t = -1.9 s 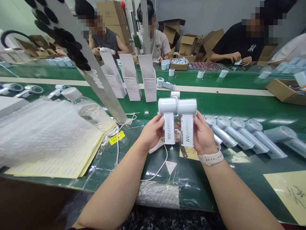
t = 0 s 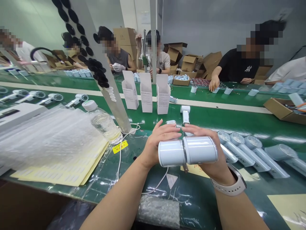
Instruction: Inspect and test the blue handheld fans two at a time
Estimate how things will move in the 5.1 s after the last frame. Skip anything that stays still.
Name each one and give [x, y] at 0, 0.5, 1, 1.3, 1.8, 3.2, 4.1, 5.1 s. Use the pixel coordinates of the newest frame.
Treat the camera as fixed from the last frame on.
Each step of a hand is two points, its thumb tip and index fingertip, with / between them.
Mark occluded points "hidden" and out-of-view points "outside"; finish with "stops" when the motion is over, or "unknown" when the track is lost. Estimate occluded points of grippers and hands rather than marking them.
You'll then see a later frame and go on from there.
light blue handheld fan: [171, 152] [153, 132] [145, 135] [149, 131] [165, 135] [299, 156] hidden hidden
light blue handheld fan: [200, 149] [243, 141] [252, 158] [239, 135] [186, 138] outside hidden hidden
light blue handheld fan: [185, 114] [185, 114] [185, 114] [185, 114] [185, 114] [185, 114] hidden [145, 130]
left hand: [178, 141]/[182, 138] [168, 137]/[163, 131] [163, 133]/[159, 129] [173, 136]/[163, 131] [164, 132]/[173, 127] [165, 133]/[165, 128] [167, 138]/[170, 134] [166, 129]/[161, 125]
right hand: [184, 152]/[193, 135] [225, 144]/[220, 137] [212, 150]/[211, 149] [212, 140]/[210, 137] [180, 134]/[188, 122] outside unknown

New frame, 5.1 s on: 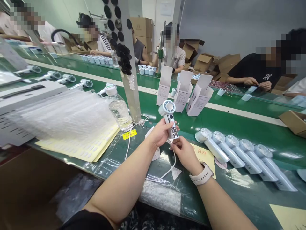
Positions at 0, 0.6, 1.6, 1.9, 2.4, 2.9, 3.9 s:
light blue handheld fan: [169, 118] [170, 118] [171, 118] [200, 131] [198, 131] [198, 132] hidden
left hand: [177, 124]/[172, 119] [174, 128]/[171, 117] [174, 126]/[169, 119] [188, 145]/[187, 131] [188, 145]/[187, 132] [186, 145]/[186, 133] [195, 145]/[199, 132]
right hand: [171, 143]/[171, 144] [169, 141]/[170, 149] [177, 137]/[176, 143] [183, 136]/[187, 122] [182, 136]/[187, 120] [182, 136]/[186, 121] [228, 125]/[210, 120]

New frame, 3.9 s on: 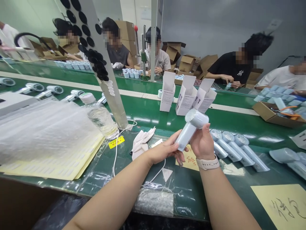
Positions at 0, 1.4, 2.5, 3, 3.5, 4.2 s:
light blue handheld fan: [191, 127] [193, 130] hidden [171, 138] [242, 136] [171, 135]
left hand: [181, 145]/[185, 131] [178, 145]/[177, 132] [159, 140]/[162, 134] [158, 136]/[160, 132] [160, 138]/[163, 134] [155, 134]/[161, 130]
right hand: [208, 122]/[193, 119] [195, 124]/[186, 124] unknown

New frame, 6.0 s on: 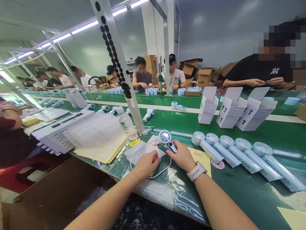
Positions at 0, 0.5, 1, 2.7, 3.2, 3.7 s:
light blue handheld fan: [168, 141] [154, 155] [154, 145] [170, 147] [247, 92] [248, 97]
bubble wrap bag: [142, 152] [142, 153] [153, 143] [169, 147] [247, 92] [248, 97]
left hand: [158, 161]/[159, 162] [144, 145]/[143, 142] [157, 160]/[167, 151] [160, 128]/[162, 128] [165, 133]/[167, 133] [166, 134]/[169, 135]
right hand: [168, 152]/[169, 147] [157, 165]/[158, 165] [158, 157]/[161, 161] [175, 141]/[183, 129] [254, 92]/[275, 85] [250, 93]/[266, 86]

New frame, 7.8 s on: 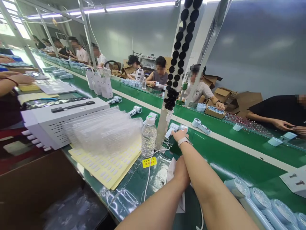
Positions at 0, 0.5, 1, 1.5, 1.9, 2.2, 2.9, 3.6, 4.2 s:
light blue handheld fan: [183, 130] [184, 131] [199, 141] [215, 172] [211, 169] [205, 167] [198, 150] [205, 156] [198, 154]
light blue handheld fan: [171, 130] [174, 130] [191, 138] [204, 168] [196, 161] [196, 162] [186, 149] [193, 154] [188, 152]
white charging cable: [201, 220] [201, 220] [201, 220] [201, 220] [201, 220] [201, 220] outside outside outside
right hand: [173, 135]/[176, 133] [165, 136]/[174, 133] [193, 142]/[194, 143] [204, 184]/[202, 181] [213, 186]/[208, 174] [221, 182]/[219, 177] [198, 191]/[196, 192] [197, 186]/[198, 196] [200, 183]/[198, 193]

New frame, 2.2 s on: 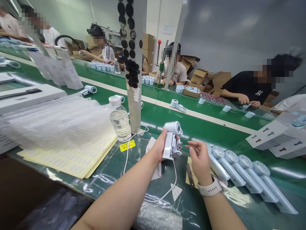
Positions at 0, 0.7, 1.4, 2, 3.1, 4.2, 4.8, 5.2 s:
light blue handheld fan: [177, 141] [169, 127] [173, 130] [169, 131] [173, 132] [185, 146] [191, 142] [194, 144]
light blue handheld fan: [170, 138] [159, 128] [163, 131] [160, 130] [162, 131] [177, 144] [177, 133] [172, 134]
white charging cable: [168, 191] [170, 197] [166, 197] [166, 199] [170, 193] [168, 190] stops
left hand: [165, 127]/[179, 139] [152, 119]/[164, 130] [159, 126]/[168, 136] [153, 123]/[165, 135] [157, 124]/[167, 136] [171, 137]/[181, 153] [178, 136]/[177, 134] [177, 133]/[174, 137]
right hand: [189, 149]/[189, 146] [169, 160]/[169, 162] [168, 157]/[171, 164] [171, 154]/[170, 162] [175, 151]/[174, 160] [186, 146]/[187, 143] [184, 153]/[186, 142] [182, 151]/[187, 146]

